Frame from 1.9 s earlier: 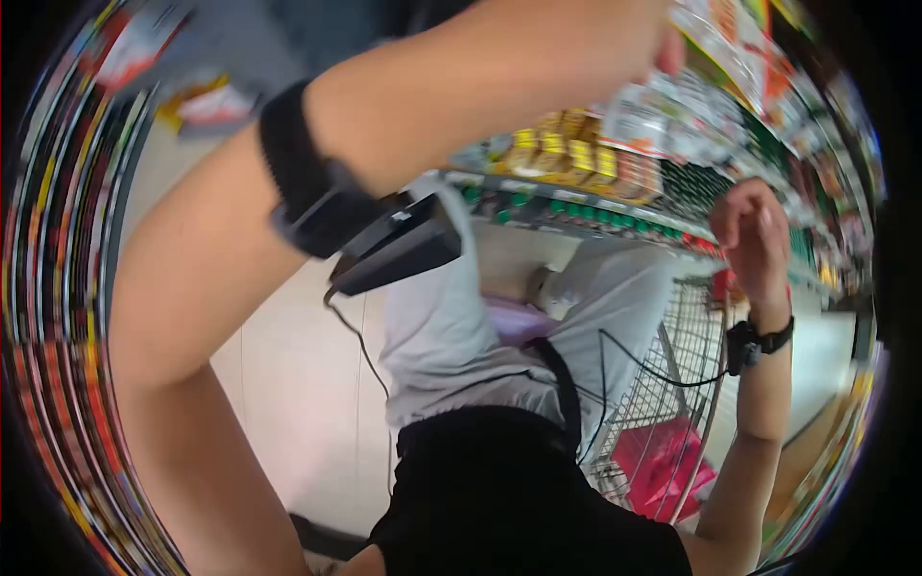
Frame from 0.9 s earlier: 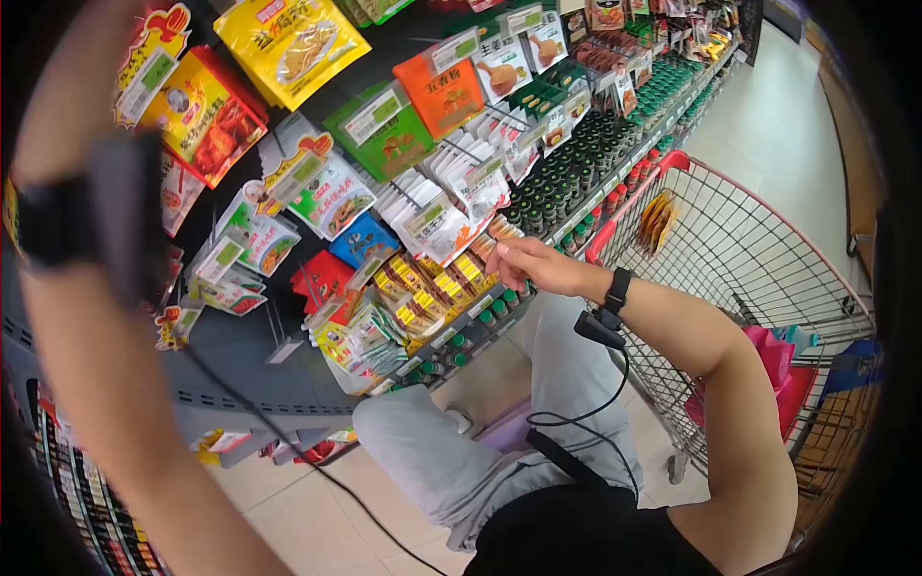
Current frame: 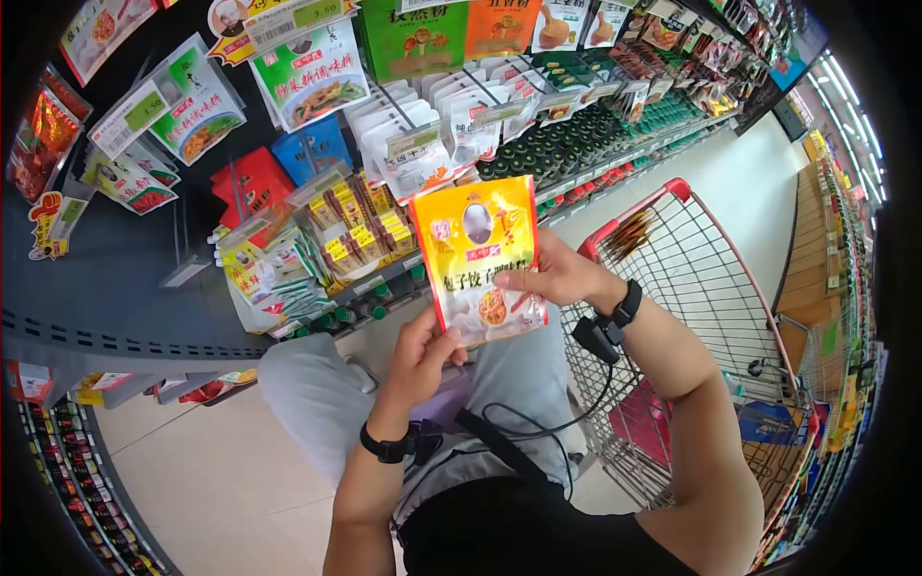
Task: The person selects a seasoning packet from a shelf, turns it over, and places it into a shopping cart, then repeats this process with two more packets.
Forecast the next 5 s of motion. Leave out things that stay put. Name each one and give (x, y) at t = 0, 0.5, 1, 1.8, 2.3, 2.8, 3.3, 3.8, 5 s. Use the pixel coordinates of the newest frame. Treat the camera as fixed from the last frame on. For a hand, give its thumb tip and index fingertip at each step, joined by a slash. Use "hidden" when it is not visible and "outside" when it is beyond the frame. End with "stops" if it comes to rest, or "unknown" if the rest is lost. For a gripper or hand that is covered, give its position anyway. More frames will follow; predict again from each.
yellow dumpling seasoning packet: (481, 261) (464, 285) (462, 290) (486, 241) (691, 168) (683, 278) (642, 276) (644, 278) (638, 247)
left hand: (457, 326)/(457, 309) (463, 318)/(452, 305) (445, 335)/(418, 300) (432, 324)/(413, 285) (372, 319)/(374, 316) (410, 317)/(410, 316) (410, 322)/(411, 323) (422, 325)/(422, 325) (427, 329)/(428, 329)
right hand: (498, 282)/(478, 255) (488, 343)/(473, 278) (480, 314)/(451, 283) (499, 246)/(479, 220) (716, 190)/(705, 180) (688, 283)/(685, 279) (654, 292)/(653, 287) (654, 273)/(653, 265) (617, 268)/(642, 249)

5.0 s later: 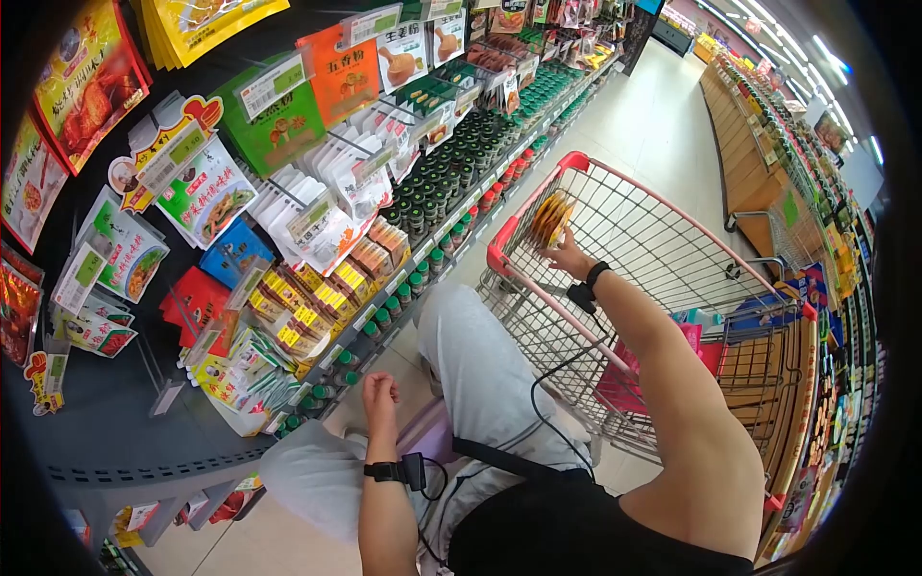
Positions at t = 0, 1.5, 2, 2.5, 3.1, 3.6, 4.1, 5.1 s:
yellow dumpling seasoning packet: (32, 184) (32, 184) (32, 184) (32, 184) hidden hidden (336, 314) (323, 345)
left hand: (388, 376)/(389, 376) (82, 411)/(105, 428) unknown
right hand: (542, 253)/(560, 225) (363, 353)/(359, 349) (378, 354)/(376, 339) (399, 361)/(398, 338) (391, 361)/(391, 343) (390, 354)/(383, 340) (361, 350)/(345, 353) (343, 331)/(331, 318)

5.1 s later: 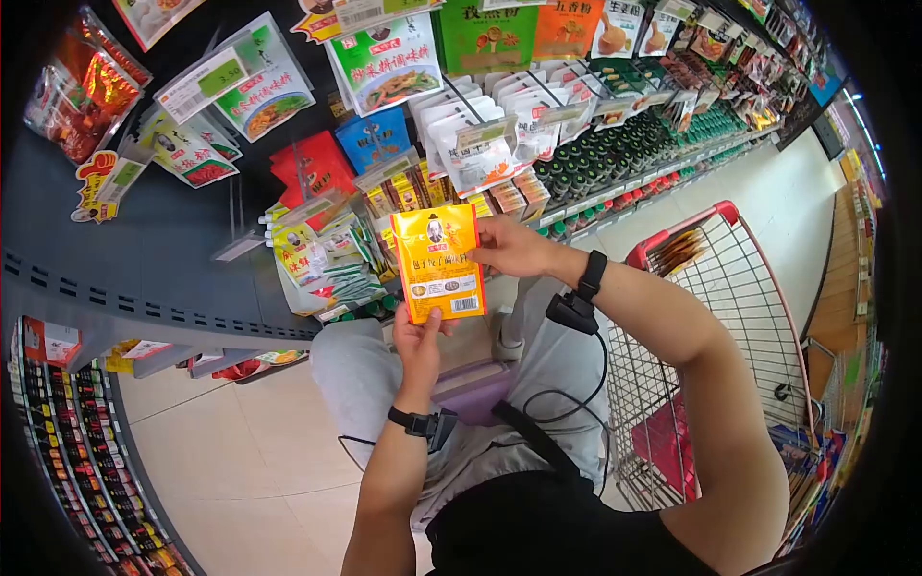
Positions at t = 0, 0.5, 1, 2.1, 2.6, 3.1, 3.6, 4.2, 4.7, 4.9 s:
yellow dumpling seasoning packet: (439, 264) (462, 264) (462, 280) (464, 284) (467, 285) (471, 287) (469, 293) (462, 297) stops
left hand: (436, 307)/(429, 297) (476, 325)/(465, 300) (444, 310)/(454, 304) (446, 310)/(439, 293) (450, 313)/(444, 296) (454, 317)/(445, 297) (451, 317)/(441, 299) (449, 312)/(437, 296) stops
right hand: (469, 259)/(460, 241) (461, 269)/(454, 235) (468, 275)/(457, 261) (486, 251)/(493, 252) (492, 249)/(492, 244) (497, 257)/(496, 245) (492, 263)/(487, 252) (480, 275)/(477, 270) (482, 264)/(485, 262) (480, 273)/(482, 270)

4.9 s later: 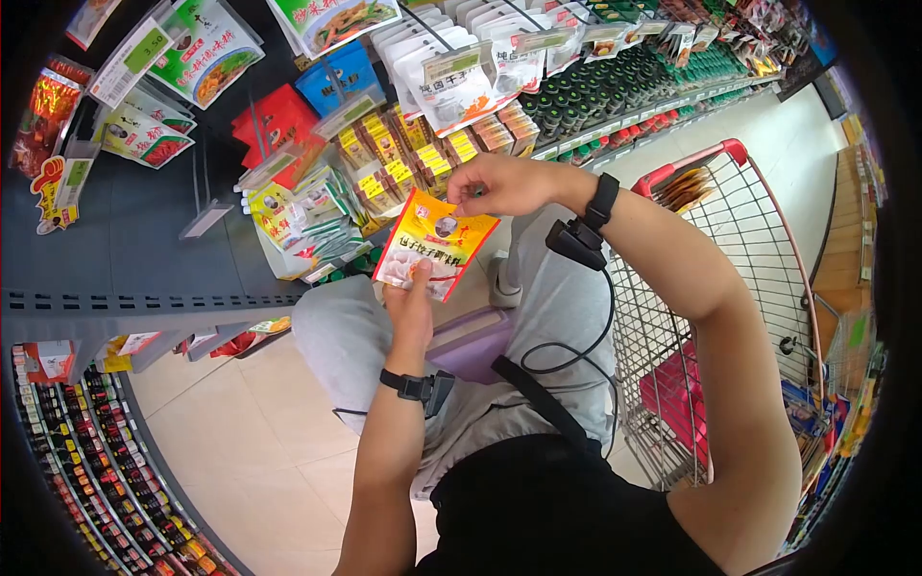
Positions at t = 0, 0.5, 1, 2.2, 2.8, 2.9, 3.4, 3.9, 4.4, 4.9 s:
yellow dumpling seasoning packet: (435, 245) (443, 234) (444, 224) (441, 220) (450, 245) (449, 248) (447, 248) (445, 246) (435, 230) (440, 224)
left hand: (426, 261)/(415, 245) (425, 263)/(429, 246) (436, 268)/(423, 240) (420, 272)/(395, 237) (428, 286)/(429, 251) (427, 285)/(429, 251) (419, 282)/(425, 247) (411, 278)/(420, 245) (403, 274)/(414, 246) (423, 273)/(431, 257)
right hand: (460, 216)/(462, 212) (453, 197)/(460, 201) (464, 171)/(463, 173) (463, 186)/(461, 191) (457, 210)/(447, 213) (457, 215)/(445, 220) (451, 214)/(441, 218) (459, 228)/(462, 225) (457, 218)/(446, 217) (460, 217)/(457, 218)

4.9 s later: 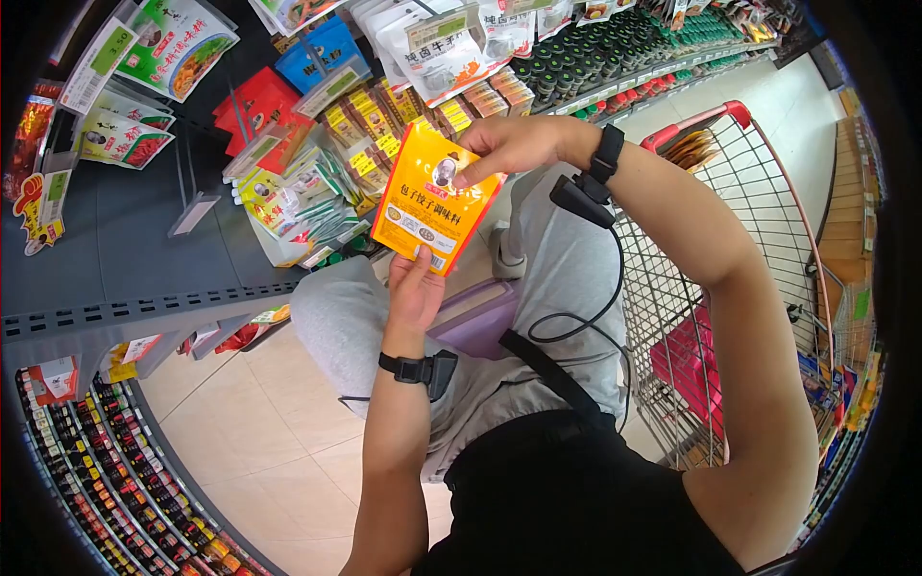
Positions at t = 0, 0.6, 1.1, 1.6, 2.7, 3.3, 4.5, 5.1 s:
yellow dumpling seasoning packet: (436, 196) (464, 83) (764, 176) (712, 190) (695, 162) stops
left hand: (422, 248)/(428, 231) (415, 251)/(435, 236) (418, 249)/(435, 244) (437, 242)/(449, 242) stops
right hand: (457, 185)/(454, 187) (505, 37)/(483, 43) (793, 163)/(777, 160) (721, 183)/(712, 183) (731, 147)/(717, 162) (755, 102)/(749, 103) (461, 159)/(462, 156) (462, 173)/(464, 166)

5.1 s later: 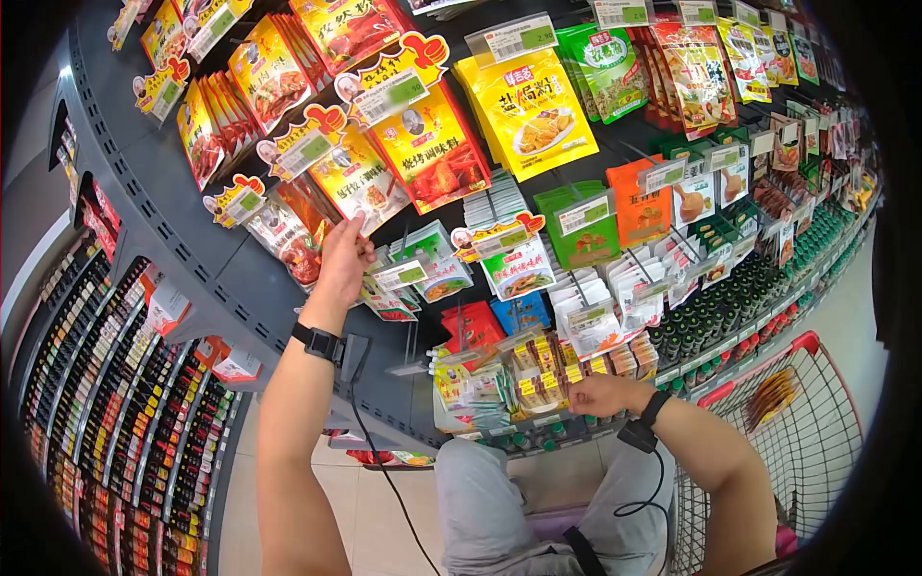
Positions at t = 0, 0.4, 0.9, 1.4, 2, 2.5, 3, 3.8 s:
yellow dumpling seasoning packet: (357, 180) (333, 198) (394, 294) (540, 435) (555, 435) (560, 433) (565, 431) (572, 430)
left hand: (360, 218)/(362, 221) (311, 236)/(325, 231) (363, 331)/(371, 324) (503, 457)/(499, 446) (529, 449)/(535, 438) (536, 452)/(545, 444) (557, 458)/(559, 447) (565, 466)/(570, 457)
right hand: (574, 411)/(577, 407) (575, 414)/(580, 408) (567, 416)/(563, 419) (563, 410)/(553, 416) (563, 406)/(564, 399) (570, 405)/(577, 404) (579, 409)/(578, 406) (590, 403)/(591, 398)

